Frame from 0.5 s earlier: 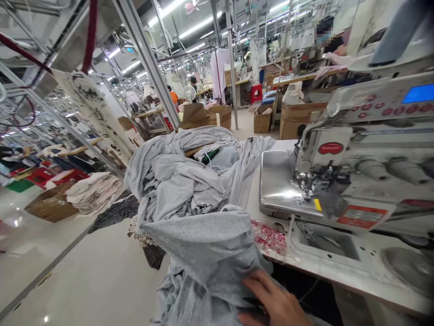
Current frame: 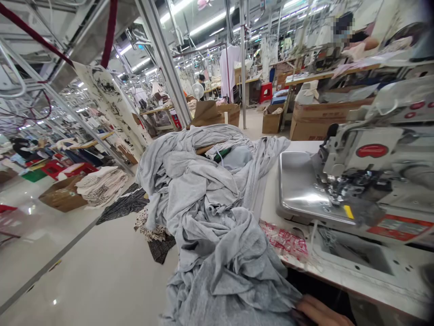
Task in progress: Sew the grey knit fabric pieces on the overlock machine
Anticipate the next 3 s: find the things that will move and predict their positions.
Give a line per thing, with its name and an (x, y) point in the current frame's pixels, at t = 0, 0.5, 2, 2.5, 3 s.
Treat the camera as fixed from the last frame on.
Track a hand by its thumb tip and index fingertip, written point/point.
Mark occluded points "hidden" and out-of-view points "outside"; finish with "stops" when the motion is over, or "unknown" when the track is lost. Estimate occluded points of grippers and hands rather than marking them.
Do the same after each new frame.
grey knit fabric piece: (231, 265) (242, 270) (301, 273) (306, 284) (320, 300)

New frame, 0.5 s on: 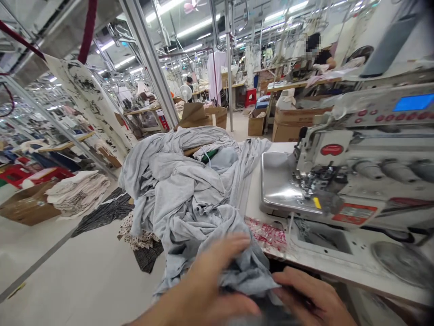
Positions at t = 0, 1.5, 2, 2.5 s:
grey knit fabric piece: (227, 267) (278, 262) (282, 271) (294, 284)
left hand: (275, 322)/(268, 259) (271, 215)/(268, 225) (296, 243)/(282, 233) (322, 260)/(306, 246)

